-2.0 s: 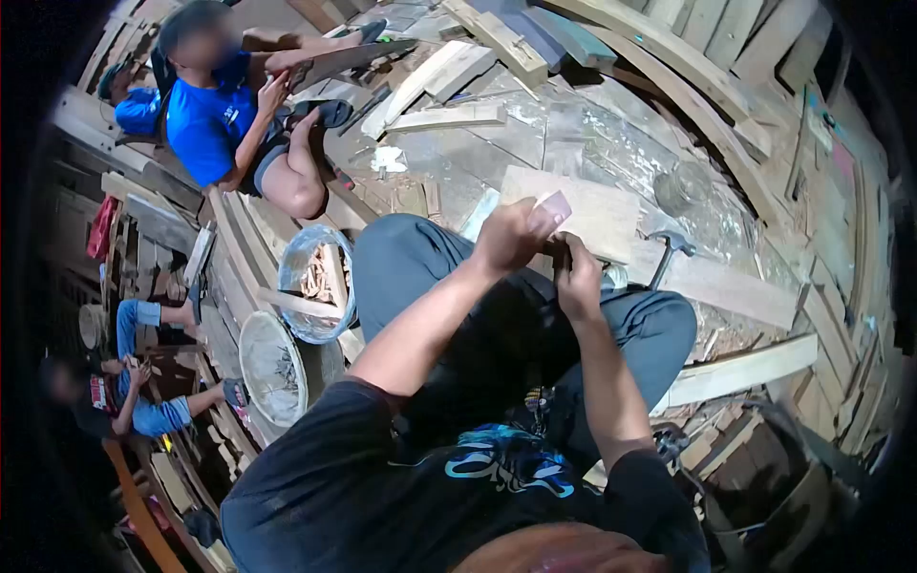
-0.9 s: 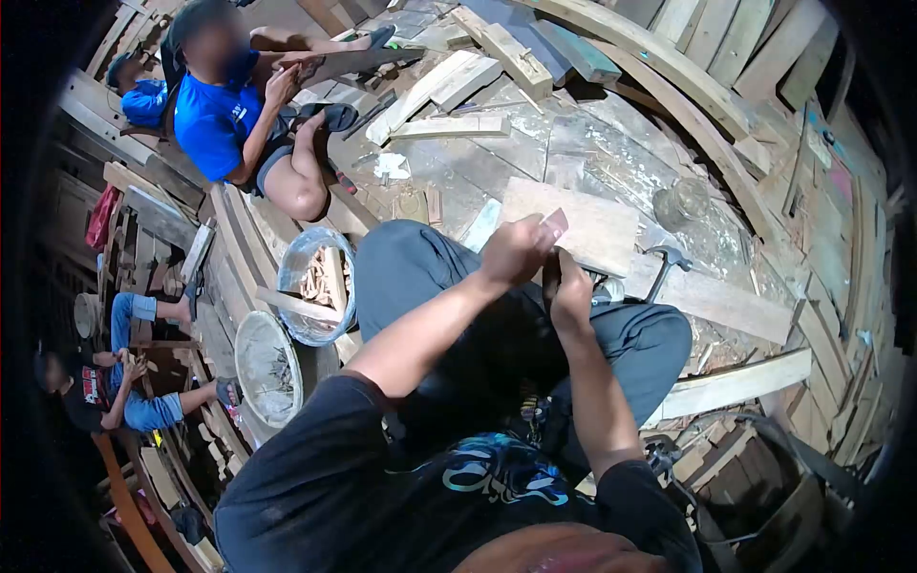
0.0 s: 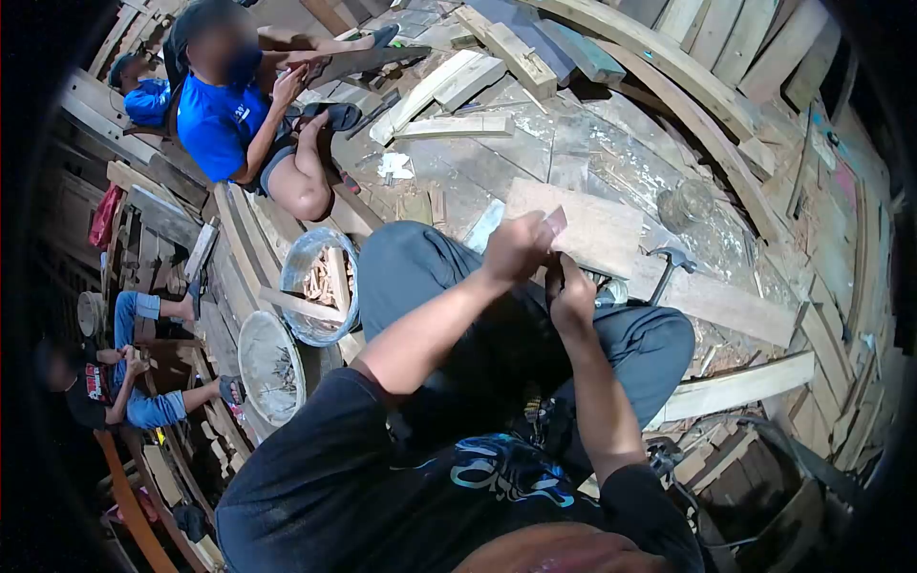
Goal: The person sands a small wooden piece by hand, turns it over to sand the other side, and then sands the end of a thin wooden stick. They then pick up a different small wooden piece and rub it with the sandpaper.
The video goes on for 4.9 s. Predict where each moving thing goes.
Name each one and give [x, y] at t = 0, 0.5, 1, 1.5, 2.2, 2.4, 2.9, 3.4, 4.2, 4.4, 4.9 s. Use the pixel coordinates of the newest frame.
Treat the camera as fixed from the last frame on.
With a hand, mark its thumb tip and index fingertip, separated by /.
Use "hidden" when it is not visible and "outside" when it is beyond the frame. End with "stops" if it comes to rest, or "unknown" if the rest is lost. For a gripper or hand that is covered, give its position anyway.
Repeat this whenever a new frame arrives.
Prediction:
pink folded sandpaper: [552, 225] [538, 205] [555, 225] [557, 224] [553, 219] [558, 229] [558, 229] [558, 228] [552, 220] stops

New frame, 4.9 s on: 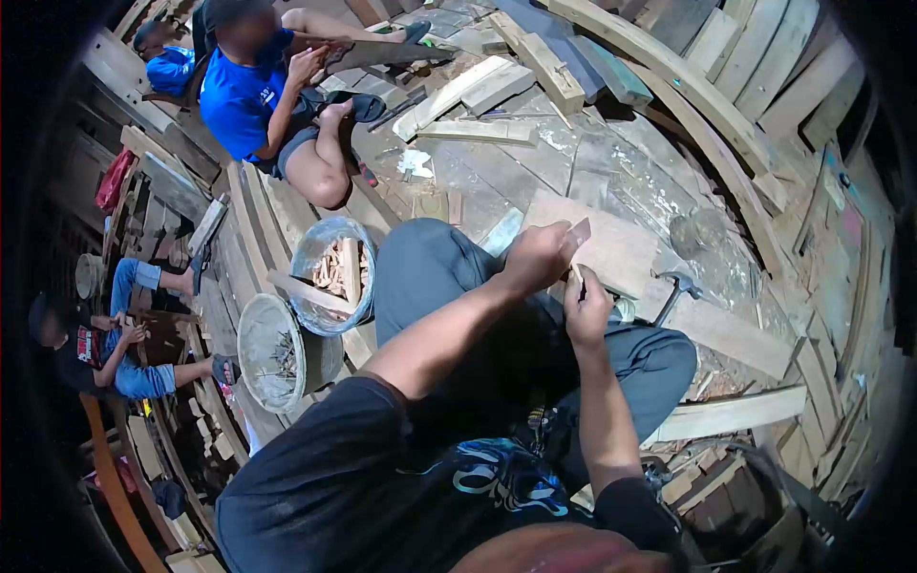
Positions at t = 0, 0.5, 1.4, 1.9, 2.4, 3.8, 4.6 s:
pink folded sandpaper: [576, 236] [579, 237] [593, 242] [595, 241] [594, 244] [586, 240] [580, 256]
left hand: [579, 240]/[563, 243] [583, 238]/[567, 245] [597, 247]/[584, 242] [597, 251]/[589, 244] [593, 253]/[584, 248] [590, 248]/[586, 242] [597, 259]/[593, 248]
right hand: [574, 277]/[579, 263] [576, 280]/[579, 264] [588, 275]/[594, 270] [592, 276]/[591, 271] [593, 275]/[589, 276] [590, 273]/[580, 280] [592, 274]/[571, 279]

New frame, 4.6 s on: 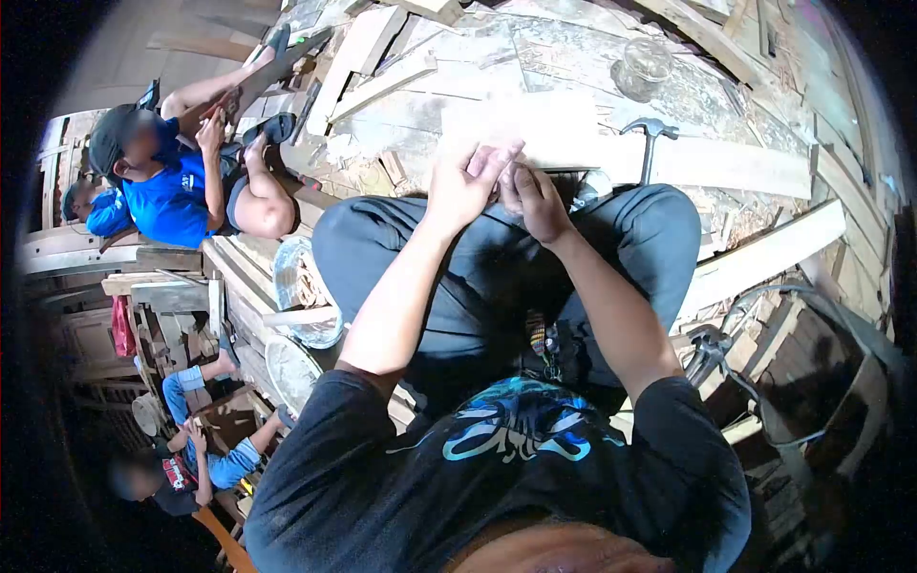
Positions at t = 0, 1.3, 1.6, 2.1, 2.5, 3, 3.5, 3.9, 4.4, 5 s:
pink folded sandpaper: [484, 158] [460, 131] [455, 129] [459, 132] [463, 133] [458, 133] [467, 135] [455, 132] [449, 129] [479, 139]
small thin wooden stick: [510, 169] [496, 157] [498, 158] [498, 157] [497, 159] [499, 164] [502, 165] [500, 166] [502, 171] [508, 172]
left hand: [502, 151]/[497, 141] [489, 158]/[474, 129] [486, 153]/[470, 128] [486, 153]/[473, 126] [487, 159]/[477, 129] [486, 158]/[478, 133] [495, 156]/[484, 135] [487, 150]/[477, 135] [484, 151]/[472, 132] [505, 169]/[495, 147]
right hand: [515, 167]/[499, 184] [505, 177]/[511, 168] [504, 177]/[513, 170] [506, 175]/[515, 167] [502, 179]/[507, 167] [500, 180]/[508, 167] [501, 181]/[510, 170] stops

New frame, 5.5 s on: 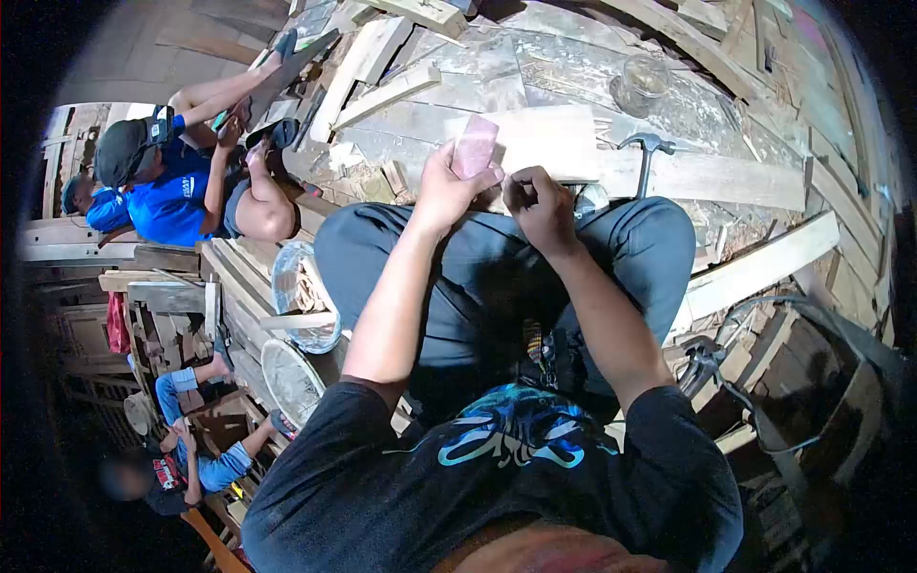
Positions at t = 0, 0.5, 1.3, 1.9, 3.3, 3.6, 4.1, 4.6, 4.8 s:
pink folded sandpaper: [474, 146] [448, 139] [459, 140] [478, 149] [482, 149] [464, 143] [478, 148] [497, 157] [493, 156]
left hand: [500, 173]/[491, 152] [478, 157]/[465, 141] [490, 164]/[481, 146] [499, 174]/[491, 151] [499, 172]/[490, 147] [492, 167]/[484, 143] [495, 171]/[486, 149] [501, 167]/[492, 149] [500, 162]/[493, 157]

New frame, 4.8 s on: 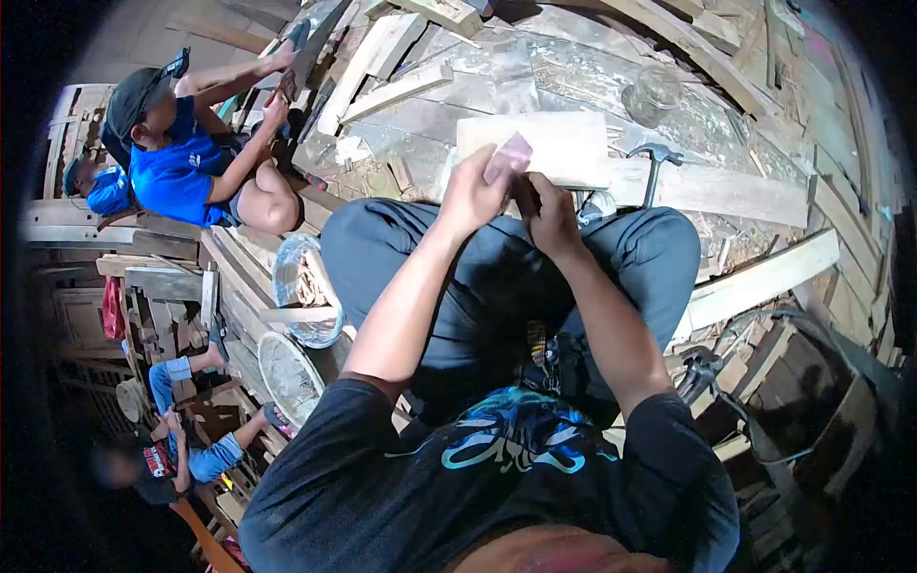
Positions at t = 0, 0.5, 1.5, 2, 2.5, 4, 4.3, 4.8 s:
left hand: [516, 165]/[508, 159] [513, 164]/[507, 162] [518, 169]/[518, 166] [511, 160]/[510, 159] [498, 159]/[497, 159] [510, 159]/[503, 162] stops

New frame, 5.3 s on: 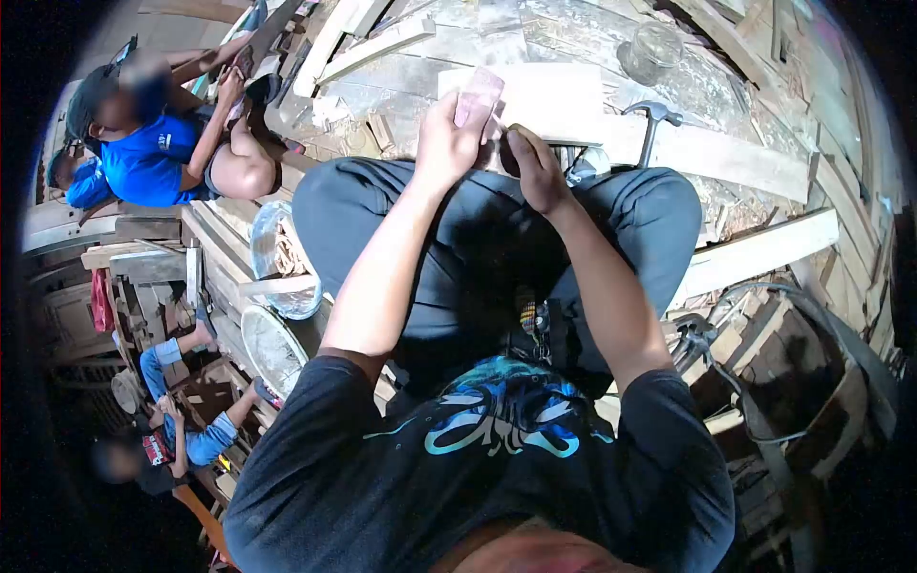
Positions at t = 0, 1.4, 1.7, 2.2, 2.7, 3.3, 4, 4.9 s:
pink folded sandpaper: [479, 97] [486, 109] [491, 108] [492, 106] [493, 112] [485, 103] [483, 101] [414, 28]
small thin wooden stick: [502, 126] [508, 139] [509, 137] [507, 136] [507, 129] [503, 130] [509, 125] [548, 57]
left hand: [487, 106]/[488, 107] [492, 115]/[479, 120] [499, 118]/[486, 116] [499, 114]/[486, 112] [497, 119]/[498, 121] [497, 115]/[498, 114] [496, 113]/[493, 108] [419, 30]/[433, 36]
right hand: [511, 135]/[501, 132] [513, 141]/[508, 148] [514, 140]/[508, 143] [515, 138]/[510, 133] [511, 138]/[508, 135] [508, 138]/[498, 142] [521, 133]/[511, 153] [553, 67]/[540, 80]

